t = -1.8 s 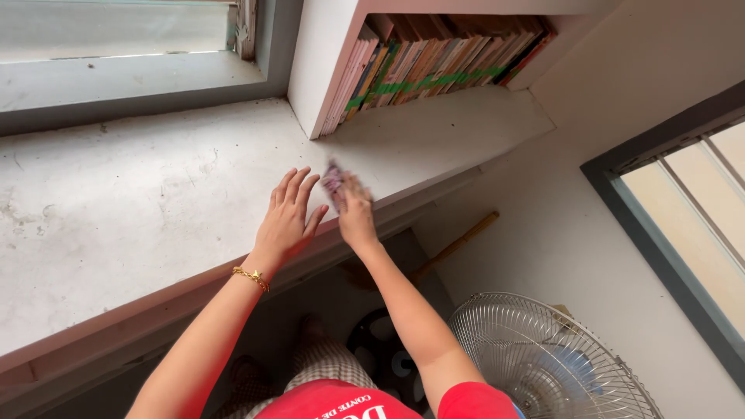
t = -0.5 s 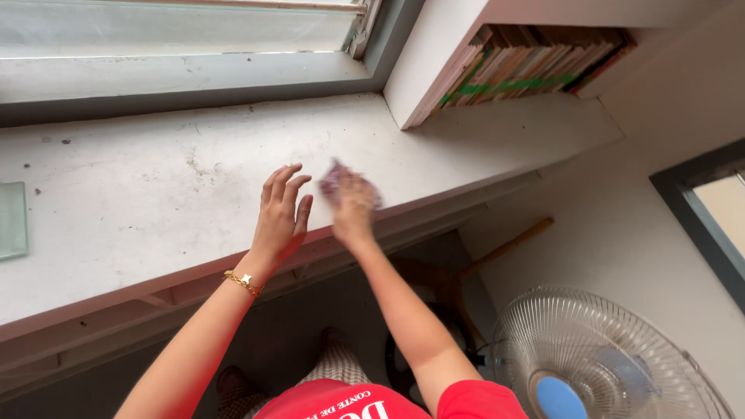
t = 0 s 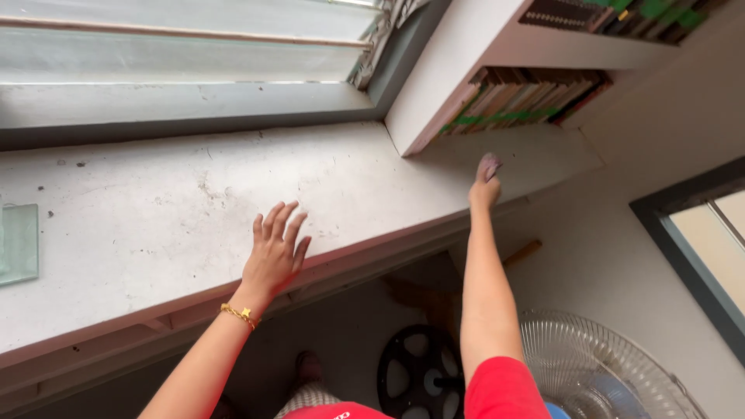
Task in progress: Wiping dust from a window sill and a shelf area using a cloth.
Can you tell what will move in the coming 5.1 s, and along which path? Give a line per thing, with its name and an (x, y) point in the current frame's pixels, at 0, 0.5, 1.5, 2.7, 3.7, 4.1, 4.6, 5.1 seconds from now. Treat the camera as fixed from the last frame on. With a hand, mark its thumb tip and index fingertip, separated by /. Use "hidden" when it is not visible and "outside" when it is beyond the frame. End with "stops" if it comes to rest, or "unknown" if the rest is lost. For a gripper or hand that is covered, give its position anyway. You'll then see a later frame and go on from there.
purple plaid cloth: (489, 166) (348, 152) (309, 140) (377, 124) (360, 126) (359, 128) (286, 137) (253, 142)
right hand: (480, 164)/(478, 174) (358, 152)/(354, 145) (321, 158)/(307, 145) (375, 127)/(380, 123) (362, 133)/(363, 126) (365, 132)/(360, 129) (310, 143)/(297, 133) (275, 154)/(268, 147)

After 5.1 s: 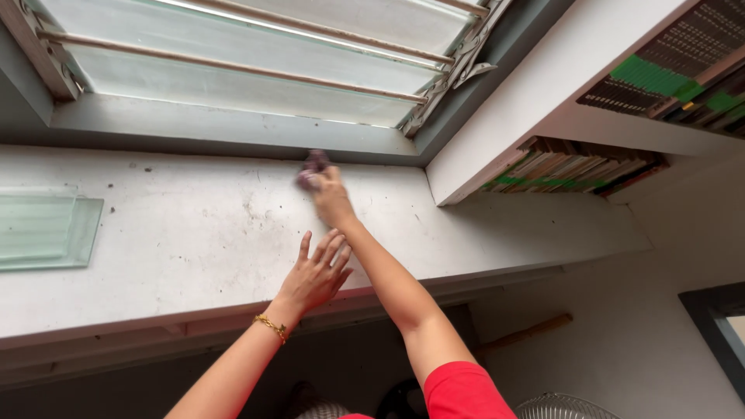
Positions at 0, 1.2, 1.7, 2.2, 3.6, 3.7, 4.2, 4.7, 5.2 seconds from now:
purple plaid cloth: (313, 171) (325, 236) (307, 227) (348, 194) (264, 185) stops
stack of greenish glass slats: (42, 230) (42, 230) (42, 230) (42, 230) outside outside outside outside outside
left hand: (351, 273)/(346, 249) (290, 251)/(278, 234) (271, 272)/(266, 252) (174, 294)/(163, 271) outside outside outside outside outside
right hand: (330, 184)/(324, 176) (340, 238)/(333, 228) (314, 246)/(310, 228) (348, 198)/(352, 194) (29, 276)/outside (19, 273)/outside (23, 275)/outside (25, 272)/(3, 179) outside

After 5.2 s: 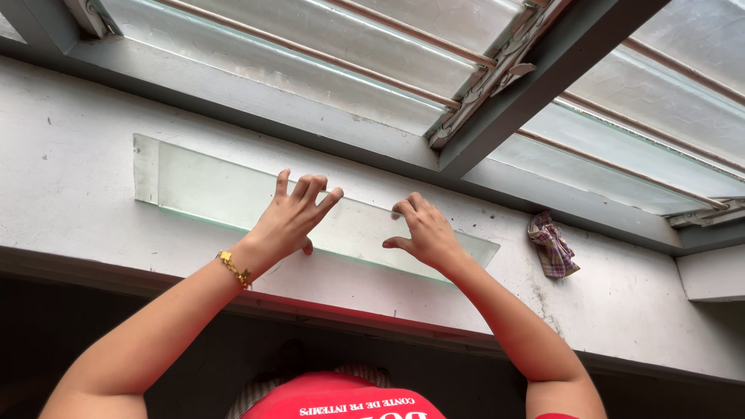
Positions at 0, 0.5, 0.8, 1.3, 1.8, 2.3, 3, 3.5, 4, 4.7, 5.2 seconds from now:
purple plaid cloth: (552, 244) (552, 244) (552, 244) (552, 244) (552, 244) (552, 244) (552, 244) (537, 242) (673, 238) (565, 268) (576, 261)
stack of greenish glass slats: (317, 214) (313, 221) (386, 221) (632, 286) (708, 322) (703, 310) (718, 324) stops
left hand: (304, 256)/(334, 193) (303, 226)/(301, 202) (370, 226)/(367, 204) (626, 288)/(623, 271) (705, 316)/(716, 316) (709, 309)/(708, 300) (690, 284)/(705, 272) (530, 253)/(530, 231) (503, 263)/(503, 246) (488, 270)/(490, 252) (421, 287)/(424, 268)
right hand: (384, 250)/(398, 215) (383, 244)/(398, 230) (452, 250)/(465, 236) (697, 319)/(714, 316) outside outside outside (524, 265)/(544, 237) (681, 237)/(684, 237) (561, 253)/(559, 252) (587, 266)/(589, 265)

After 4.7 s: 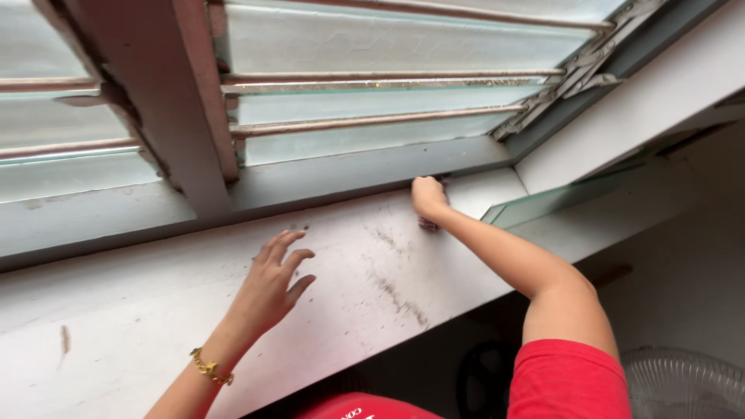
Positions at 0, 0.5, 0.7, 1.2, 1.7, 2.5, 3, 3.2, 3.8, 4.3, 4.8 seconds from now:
purple plaid cloth: (431, 207) (435, 198) (401, 201) (460, 206) (374, 239) (378, 272) (475, 248) (480, 252) (278, 337) (383, 258) (422, 218)
left hand: (314, 279)/(309, 257) (238, 344)/(233, 319) (202, 363)/(197, 339) (233, 358)/(229, 334) (242, 367)/(238, 343) (270, 366)/(267, 344) (259, 373)/(250, 350) (262, 374)/(256, 354) outside/(213, 405) outside (148, 380)/(116, 360)
right hand: (422, 194)/(421, 193) (446, 199)/(447, 197) (404, 199)/(404, 199) (463, 198)/(479, 186) (373, 222)/(359, 235) (377, 283)/(376, 251) (471, 254)/(474, 235) (471, 255)/(483, 237) (289, 337)/(280, 313) (375, 254)/(390, 234) (421, 212)/(422, 209)

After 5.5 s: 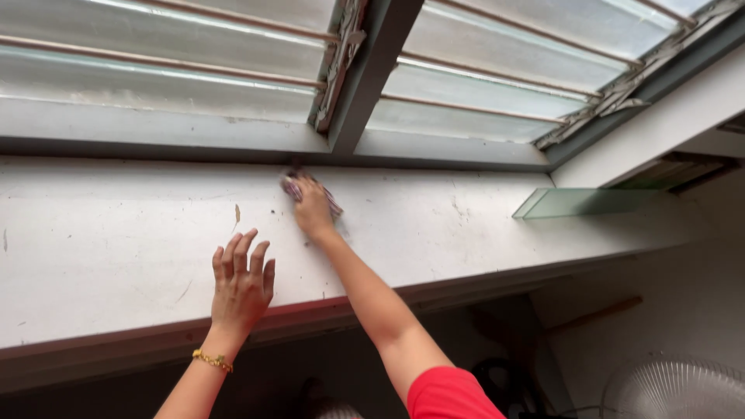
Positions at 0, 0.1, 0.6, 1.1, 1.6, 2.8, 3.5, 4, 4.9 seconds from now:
purple plaid cloth: (305, 191) (307, 173) (418, 189) (325, 172) (380, 197) (342, 235) (315, 254) (347, 240) (294, 186)
left hand: (274, 264)/(265, 242) (271, 263)/(261, 242) (276, 270)/(265, 248) (281, 252)/(273, 233) (284, 247)/(277, 232) (227, 276)/(216, 262) (15, 392)/(12, 365) (112, 309)/(100, 283) (73, 278)/(50, 252)
right hand: (304, 194)/(294, 177) (307, 179)/(298, 168) (410, 192)/(417, 173) (332, 180)/(321, 165) (368, 201)/(383, 182) (355, 226)/(337, 237) (295, 254)/(320, 232) (368, 234)/(349, 226) (305, 184)/(297, 195)

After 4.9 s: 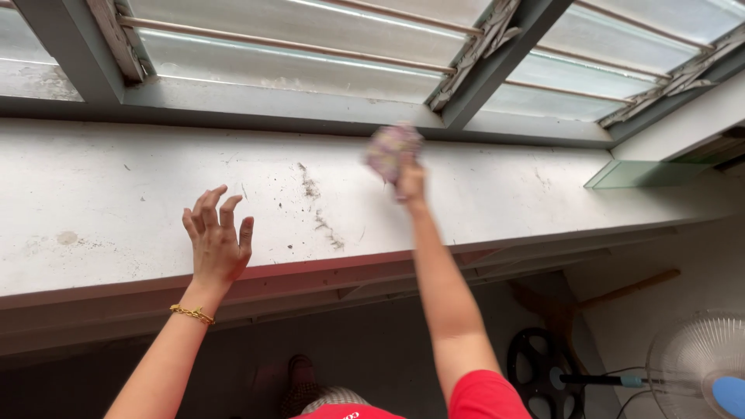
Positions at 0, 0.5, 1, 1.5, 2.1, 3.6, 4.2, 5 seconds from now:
purple plaid cloth: (392, 152) (389, 154) (450, 116) (277, 144) (418, 177) (205, 220) (356, 206) (339, 177)
left hand: (254, 219)/(238, 198) (254, 224)/(234, 205) (249, 215)/(230, 198) (254, 212)/(235, 195) (247, 218)/(247, 212) (194, 281)/(184, 259) (151, 324)/(114, 291) (22, 318)/outside
right hand: (405, 150)/(391, 161) (378, 159)/(381, 155) (453, 113)/(446, 115) (274, 156)/(273, 138) (414, 188)/(430, 166) (214, 223)/(217, 193) (339, 213)/(349, 187) (343, 173)/(337, 177)

